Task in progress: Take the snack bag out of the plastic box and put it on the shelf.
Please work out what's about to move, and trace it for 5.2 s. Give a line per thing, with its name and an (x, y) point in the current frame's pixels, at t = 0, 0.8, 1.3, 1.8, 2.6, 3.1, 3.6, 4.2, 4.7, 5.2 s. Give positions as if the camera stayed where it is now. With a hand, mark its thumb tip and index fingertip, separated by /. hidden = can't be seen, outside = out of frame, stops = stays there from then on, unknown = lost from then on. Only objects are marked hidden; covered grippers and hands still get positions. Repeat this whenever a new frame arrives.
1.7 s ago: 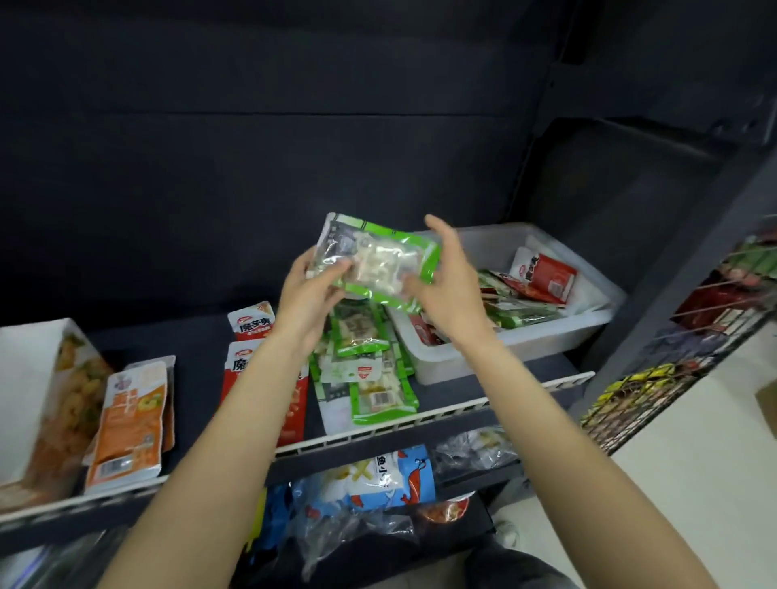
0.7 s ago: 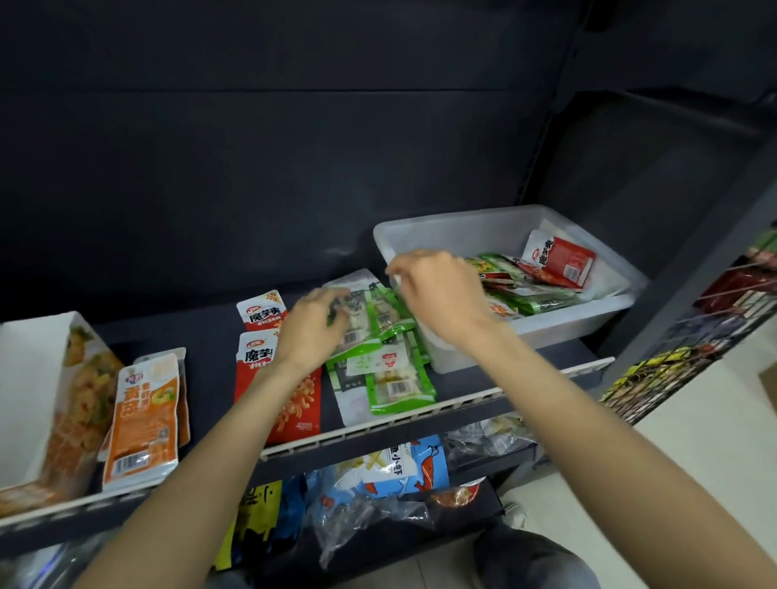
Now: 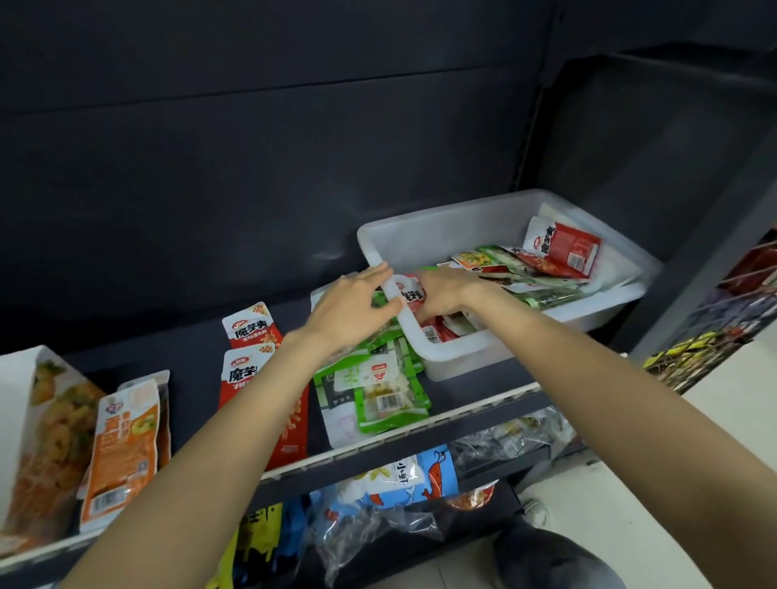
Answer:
red and white konjac snack bag: (421, 307) (426, 311) (402, 258) (233, 367) (226, 363) stops
orange and white snack bag: (481, 305) (481, 305) (481, 305) (481, 305) (481, 305) (487, 302) (394, 259) (140, 405) (124, 433) (124, 433)
left hand: (401, 294)/(393, 260) (406, 296)/(396, 263) (369, 277)/(357, 241) (224, 395)/(207, 368) (417, 271)/(429, 254) (494, 313)/(460, 263) (386, 270)/(392, 229) (146, 460)/(118, 419) (188, 385)/(203, 369) (477, 277)/(484, 245)
right hand: (408, 323)/(415, 289) (425, 290)/(417, 271) (408, 181)/(415, 179) (239, 366)/(256, 320) (459, 275)/(452, 263) (510, 289)/(496, 265) (411, 254)/(419, 229) (139, 409)/(162, 369) (228, 351)/(217, 349) (499, 275)/(505, 253)

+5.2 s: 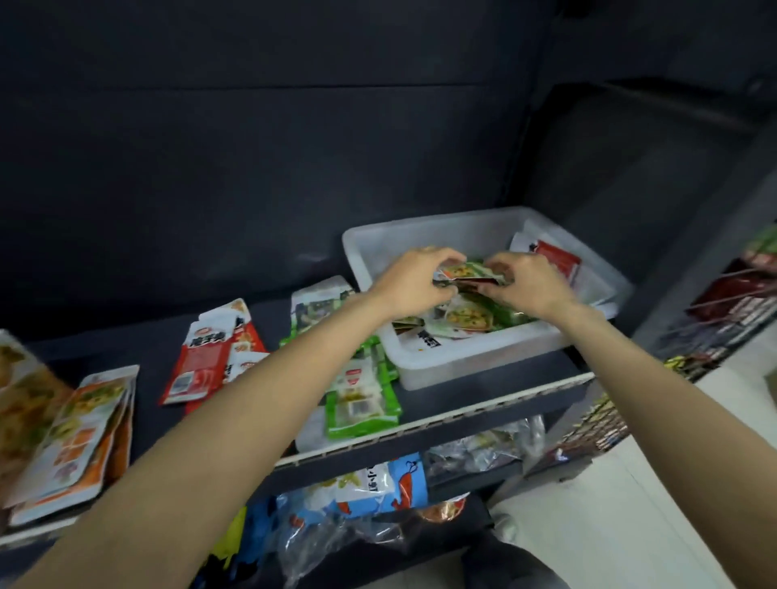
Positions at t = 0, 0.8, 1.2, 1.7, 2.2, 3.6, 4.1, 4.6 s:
red and white konjac snack bag: (467, 278) (484, 251) (359, 252) (194, 339) stops
green-edged clear snack bag: hidden hidden hidden hidden hidden (502, 284) (421, 223) (306, 345)
left hand: (456, 287)/(465, 257) (472, 222)/(462, 231) (363, 281)/(340, 233) (209, 358)/(199, 343) (291, 279)/(301, 275) (477, 277)/(477, 243) (411, 229)/(402, 225) (296, 372)/(273, 326)
right hand: (479, 287)/(486, 266) (501, 262)/(504, 253) (353, 270)/(370, 238) (203, 354)/(208, 333) (347, 276)/(332, 264) (502, 258)/(501, 255) (462, 222)/(468, 206) (331, 359)/(319, 332)

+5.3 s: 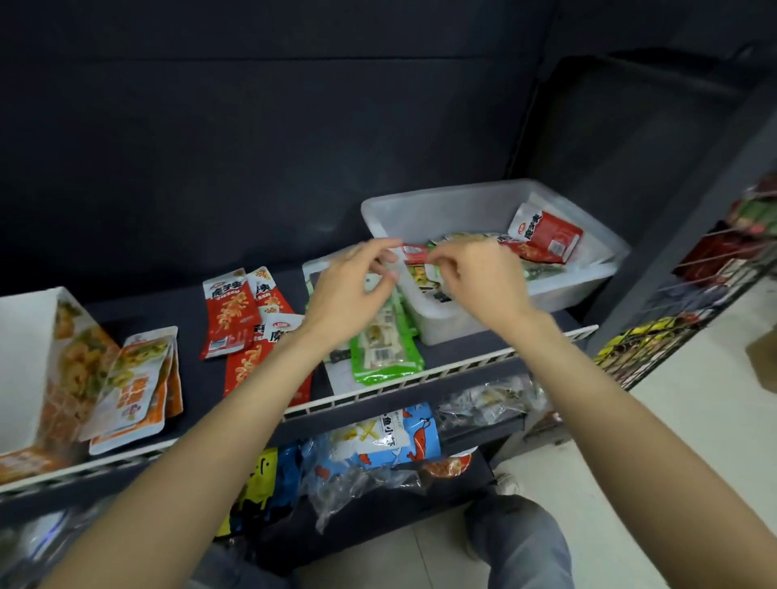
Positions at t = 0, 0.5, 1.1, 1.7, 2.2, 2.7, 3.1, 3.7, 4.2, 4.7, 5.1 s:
green panda snack bag: (521, 252) (525, 242) (378, 216) (375, 311) (397, 316) stops
green panda snack bag: hidden hidden hidden (497, 262) (497, 262) (483, 250) (498, 254) (379, 220) (337, 338) (331, 363) (331, 363)
left hand: (391, 270)/(402, 242) (509, 255)/(508, 219) (352, 231)/(357, 226) (344, 307)/(344, 282) (364, 284)/(363, 262) (467, 243)/(476, 223) (478, 240)/(479, 236) (329, 245)/(335, 232) (335, 351)/(330, 326) (361, 292)/(362, 258) (477, 263)/(477, 234)
right hand: (444, 258)/(424, 256) (556, 225)/(541, 229) (492, 194)/(479, 186) (364, 348)/(369, 320) (438, 278)/(425, 272) (482, 275)/(490, 242) (502, 275)/(496, 249) (410, 253)/(403, 222) (361, 357)/(347, 339) (433, 261)/(414, 258) (511, 269)/(509, 257)

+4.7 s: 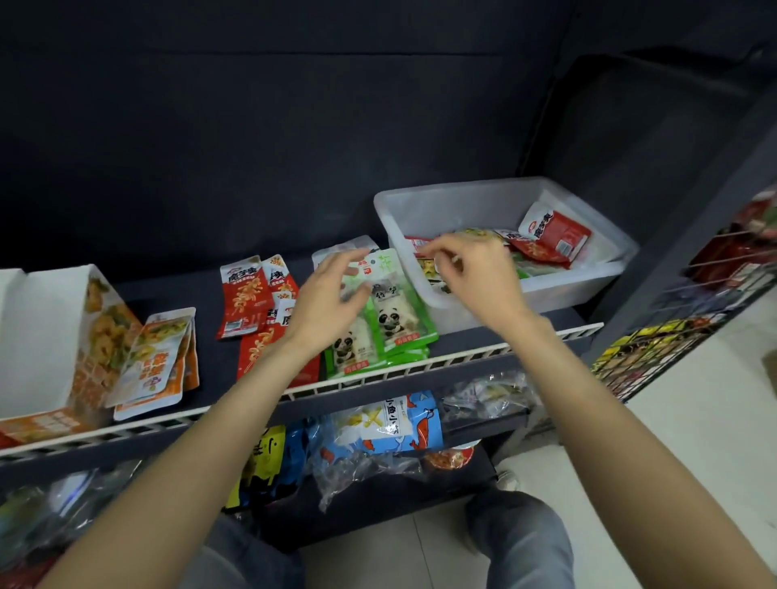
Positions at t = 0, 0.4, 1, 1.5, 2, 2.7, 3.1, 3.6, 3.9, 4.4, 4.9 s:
green panda snack bag: (518, 265) (518, 265) (527, 238) (381, 226) (363, 316) (370, 326) stops
green-edged clear snack bag: hidden hidden hidden hidden (458, 263) (458, 263) (456, 262) (452, 218) (389, 222) (368, 286) (370, 273)
left hand: (369, 281)/(371, 249) (484, 258)/(485, 230) (515, 229)/(516, 220) (327, 196)/(336, 198) (353, 286)/(321, 262) (414, 254)/(420, 235) (419, 256)/(414, 235) (441, 236)/(426, 175) (372, 217)/(363, 170) (350, 320)/(353, 287) (351, 258)/(351, 247)
right hand: (440, 253)/(422, 250) (517, 265)/(517, 254) (541, 216)/(527, 215) (420, 235)/(418, 193) (379, 306)/(380, 286) (483, 237)/(470, 235) (430, 273)/(454, 263) (488, 186)/(486, 187) (424, 188)/(419, 193) (366, 329)/(373, 289) (402, 291)/(393, 281)

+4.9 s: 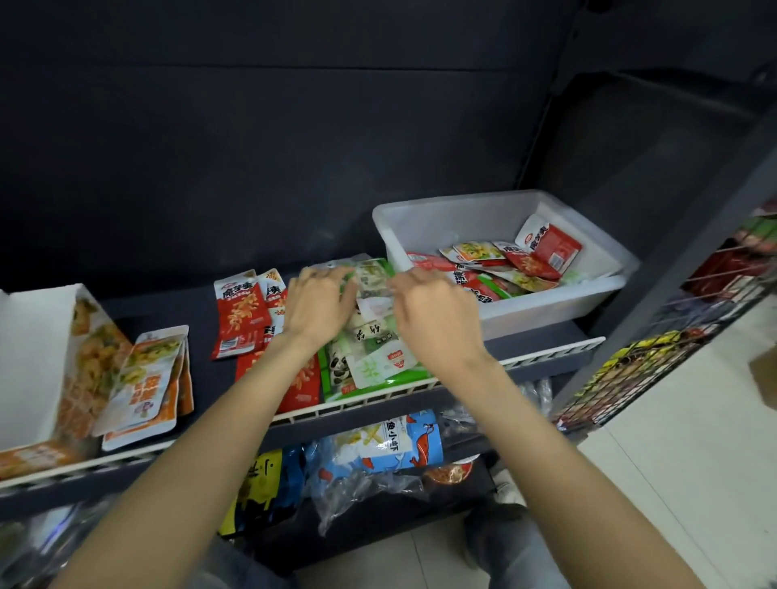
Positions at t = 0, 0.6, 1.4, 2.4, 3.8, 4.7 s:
red and white konjac snack bag: (431, 262) (420, 260) (373, 259) (229, 377) stops
red and white konjac snack bag: (471, 284) (471, 284) hidden hidden (464, 219) (262, 323)
left hand: (352, 274)/(351, 262) (419, 276)/(410, 247) (337, 243)/(359, 251) (348, 271)/(356, 254) (412, 261)/(408, 242) (249, 321)/(240, 301)
right hand: (406, 309)/(397, 298) (418, 277)/(415, 251) (400, 265)/(368, 256) (430, 249)/(407, 246) (472, 194)/(470, 200) (267, 323)/(262, 307)

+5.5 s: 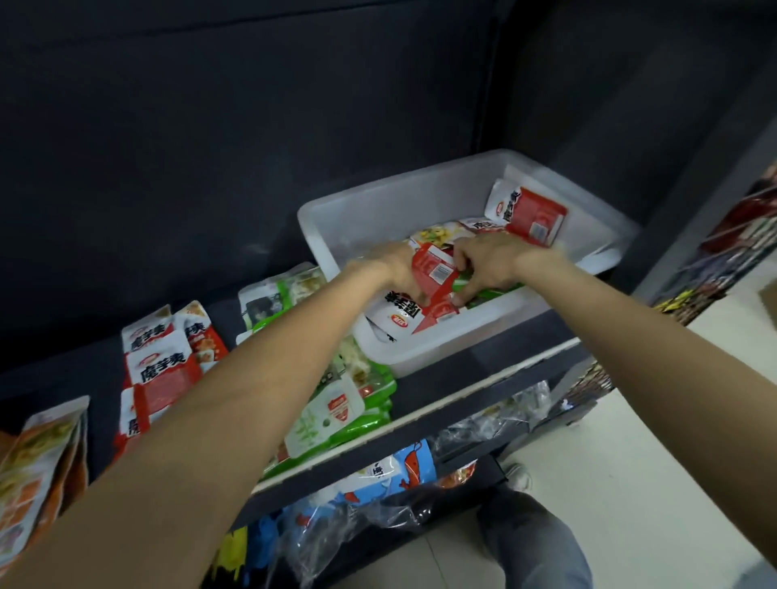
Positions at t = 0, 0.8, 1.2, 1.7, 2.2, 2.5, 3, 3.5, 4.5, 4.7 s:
red and white konjac snack bag: (416, 287) (189, 335) (172, 416) (159, 387) stops
red and white konjac snack bag: hidden (416, 285) (416, 285) (416, 285) (427, 269) (395, 219) (194, 349) (173, 399) (208, 338) (208, 338)
red and white konjac snack bag: (431, 317) (431, 317) (431, 317) (431, 317) (431, 317) (431, 317) (431, 317) (431, 317) (431, 317) (415, 311)
left hand: (428, 306)/(414, 272) (177, 365)/(165, 321) (142, 406)/(136, 399) (416, 253)/(422, 242) (438, 287)/(428, 254) (397, 222)/(395, 200) (170, 363)/(143, 325) (186, 420)/(157, 373) (413, 296)/(409, 277) (427, 322)/(406, 300)
right hand: (454, 305)/(461, 271) (194, 362)/(185, 307) (183, 441)/(190, 379) (450, 268)/(440, 262) (468, 291)/(466, 271) (433, 227)/(439, 208) (191, 359)/(216, 300) (179, 384)/(177, 357) (436, 308)/(416, 282) (438, 313)/(429, 294)

